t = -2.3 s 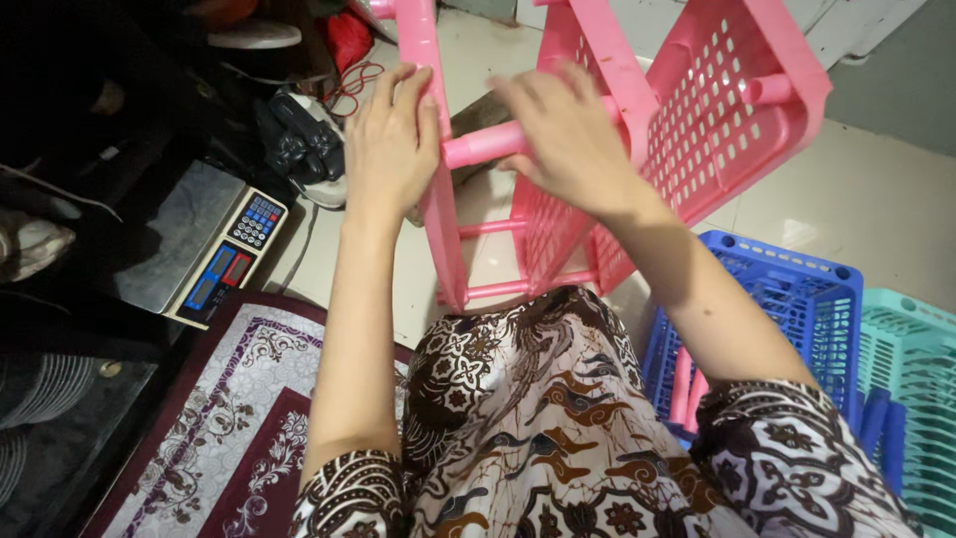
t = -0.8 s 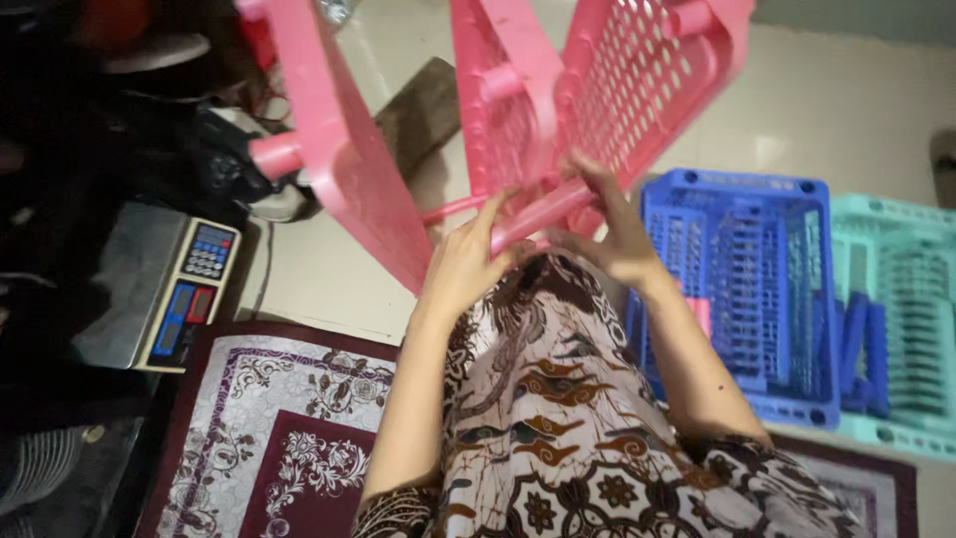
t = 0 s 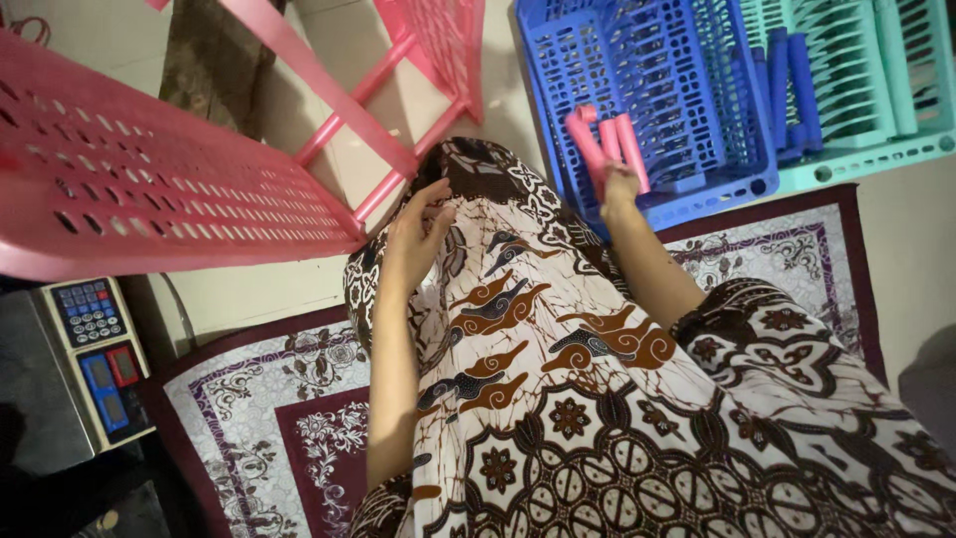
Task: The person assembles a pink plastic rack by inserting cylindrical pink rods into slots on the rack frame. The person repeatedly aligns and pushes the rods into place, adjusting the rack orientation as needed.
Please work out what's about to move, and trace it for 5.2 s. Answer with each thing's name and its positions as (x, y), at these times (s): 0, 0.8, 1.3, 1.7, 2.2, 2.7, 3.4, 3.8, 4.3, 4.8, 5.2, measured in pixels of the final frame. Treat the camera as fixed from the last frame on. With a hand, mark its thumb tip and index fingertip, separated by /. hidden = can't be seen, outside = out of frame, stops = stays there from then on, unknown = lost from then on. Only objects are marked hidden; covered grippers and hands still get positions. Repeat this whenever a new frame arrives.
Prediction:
pink three-tier plastic rack: (321, 127) (321, 127) (321, 127) outside outside outside outside outside outside outside outside
pink cylindrical rod: (589, 151) (560, 153) stops
left hand: (451, 212)/(443, 181) (361, 231)/(345, 206) outside/(7, 243) outside outside outside outside outside outside outside outside
right hand: (605, 156)/(607, 154) (458, 127)/(458, 118) outside outside outside outside outside outside outside outside outside

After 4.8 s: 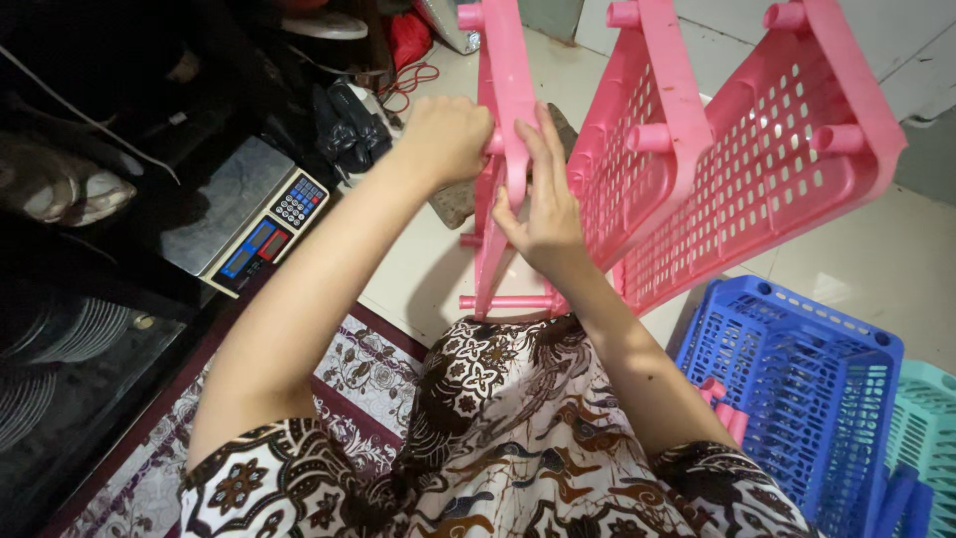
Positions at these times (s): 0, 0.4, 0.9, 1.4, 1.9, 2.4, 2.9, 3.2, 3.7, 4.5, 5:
pink three-tier plastic rack: (645, 161) (653, 162) (626, 253) (626, 253) (626, 253) (626, 253) (628, 230) (626, 183) (622, 171) (653, 226) (653, 300)
short pink end cap: hidden (386, 132) (501, 299) (607, 343) (698, 429) (734, 365) stops
pink cylindrical rod: (614, 317) (614, 317) (614, 317) (614, 317) (614, 317) (614, 317) (616, 312) (614, 301) (609, 302) (607, 338) (594, 400)
left hand: (479, 152)/(473, 140) (417, 115)/(394, 97) (527, 290)/(524, 277) (634, 348)/(614, 310) (634, 385)/(636, 375) (586, 350)/(587, 342) (598, 322)/(573, 292) (594, 300)/(571, 288) (584, 300)/(578, 292) (607, 270)/(608, 221) (597, 325)/(596, 287)
right hand: (501, 196)/(521, 123) (504, 198)/(527, 124) (519, 263)/(554, 202) (627, 366)/(624, 347) (714, 441)/(706, 436) (710, 407)/(707, 400) (656, 323)/(679, 311) (662, 308)/(660, 312) (653, 303)/(658, 303) (665, 324)/(674, 314) (694, 356)/(702, 351)

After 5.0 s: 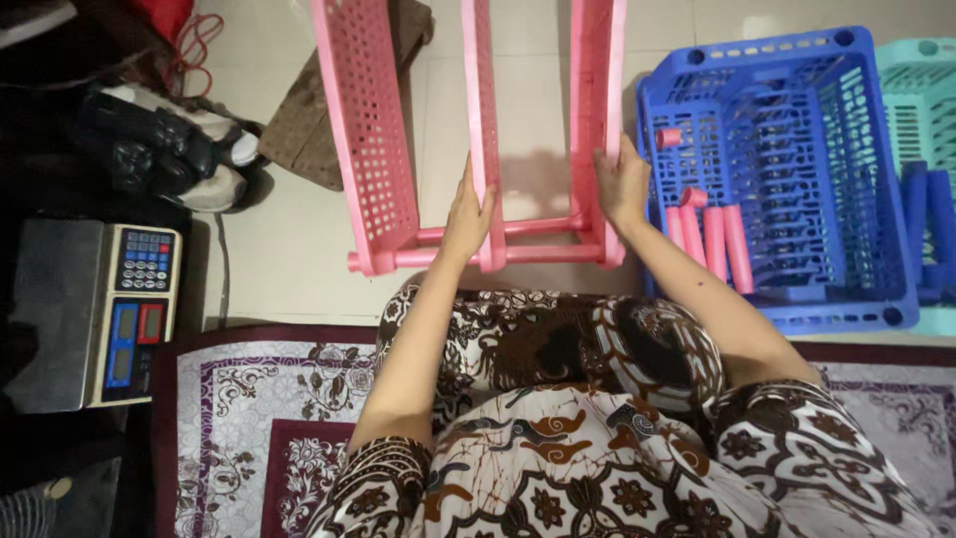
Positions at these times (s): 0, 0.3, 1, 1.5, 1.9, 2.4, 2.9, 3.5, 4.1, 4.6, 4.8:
pink three-tier plastic rack: (481, 127) (501, 147) (519, 140) (509, 131) (512, 130) (523, 108) (515, 111) (514, 137) (509, 143) stops
pink cylindrical rod: (550, 254) (559, 269) (575, 270) (568, 256) (587, 218) (583, 193) (570, 196) (582, 210) (591, 208) stops
left hand: (492, 187)/(467, 150) (509, 207)/(485, 168) (519, 226)/(500, 191) (526, 256)/(497, 205) (550, 218)/(505, 174) (545, 194)/(508, 151) (532, 193)/(510, 157) (519, 229)/(501, 206) (511, 218)/(506, 214) stops
right hand: (600, 150)/(605, 139) (611, 165)/(614, 152) (622, 167)/(628, 158) (606, 150)/(621, 153) (637, 136)/(637, 131) (645, 163)/(648, 153) (620, 179)/(633, 165) (559, 233)/(547, 214) (557, 218)/(552, 197) (552, 232)/(562, 219) (551, 217)/(548, 198)

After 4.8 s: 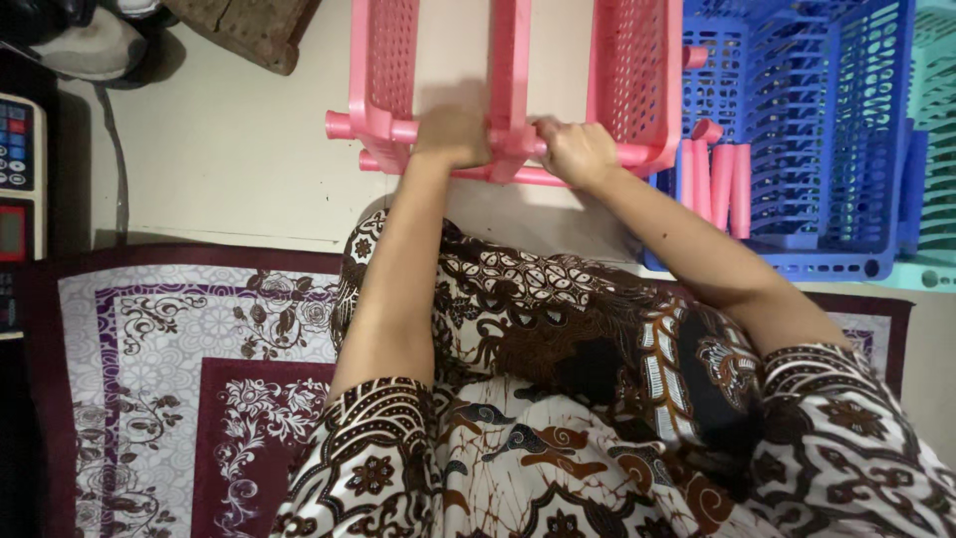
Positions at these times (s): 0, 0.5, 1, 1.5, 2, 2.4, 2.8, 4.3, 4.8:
left hand: (483, 148)/(480, 140) (479, 148)/(477, 138) (482, 151)/(477, 136) (474, 138)/(476, 132) (474, 136)/(474, 136) (482, 144)/(475, 103) (583, 148)/(584, 109) (613, 171)/(600, 164) (618, 174)/(602, 170)
right hand: (540, 152)/(538, 124) (534, 172)/(531, 155) (537, 150)/(530, 119) (549, 156)/(534, 123) (536, 163)/(534, 104) (642, 76)/(696, 18) (650, 76)/(656, 66) stops

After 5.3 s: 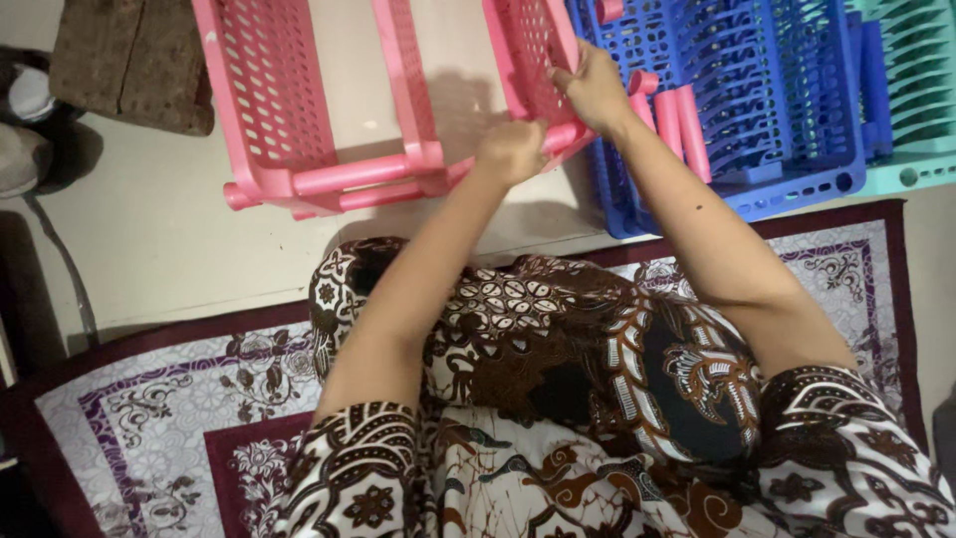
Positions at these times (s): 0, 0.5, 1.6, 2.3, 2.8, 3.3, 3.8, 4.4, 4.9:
pink three-tier plastic rack: (406, 87) (398, 79) (391, 77) (394, 79) (391, 77) (391, 73) (395, 70) (391, 88) (389, 75)
left hand: (547, 153)/(537, 134) (550, 164)/(529, 168) (541, 170)/(522, 166) (548, 149)/(534, 132) (548, 158)/(527, 162) (536, 130)/(533, 124) (552, 171)/(531, 163) (523, 139)/(522, 141) (535, 174)/(523, 173)

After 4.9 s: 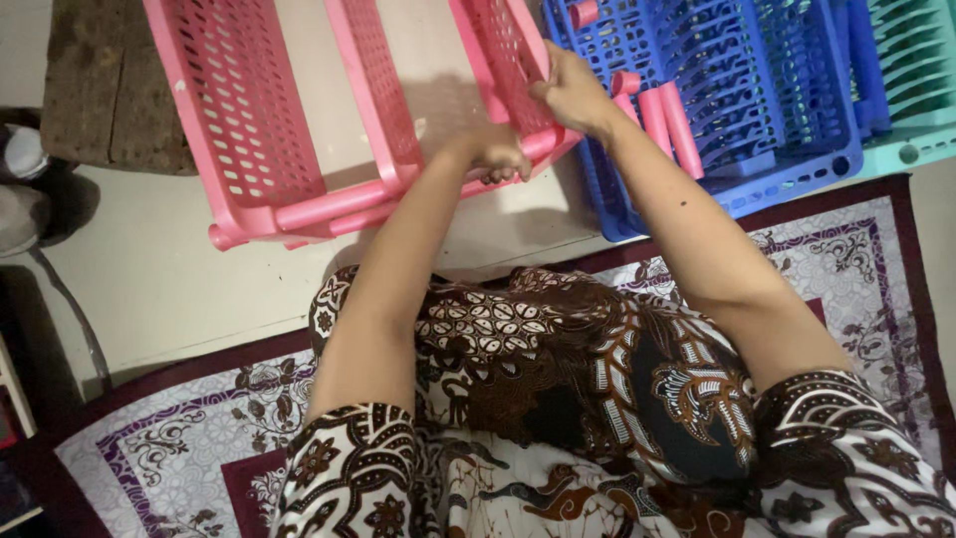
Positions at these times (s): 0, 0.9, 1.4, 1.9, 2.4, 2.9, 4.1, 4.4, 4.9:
pink three-tier plastic rack: (376, 97) (374, 85) (376, 90) (378, 89) (378, 95) (383, 101) (387, 78) stops
pink cylindrical rod: (505, 154) (508, 155) (508, 156) (510, 156) (484, 184) (513, 196) (592, 143) (625, 111) (633, 136)
left hand: (528, 179)/(516, 179) (533, 176)/(522, 177) (521, 147)/(523, 135) (525, 154)/(526, 131) (515, 207)/(492, 205) (536, 211)/(520, 187) (538, 199)/(524, 161) (525, 198)/(527, 187) (474, 209)/(477, 202)
right hand: (530, 89)/(520, 49) (533, 89)/(522, 50) (531, 88)/(524, 49) (535, 87)/(524, 47) (537, 92)/(527, 49) (533, 69)/(531, 52) (584, 165)/(609, 138) (630, 154)/(659, 129) (580, 172)/(607, 132)

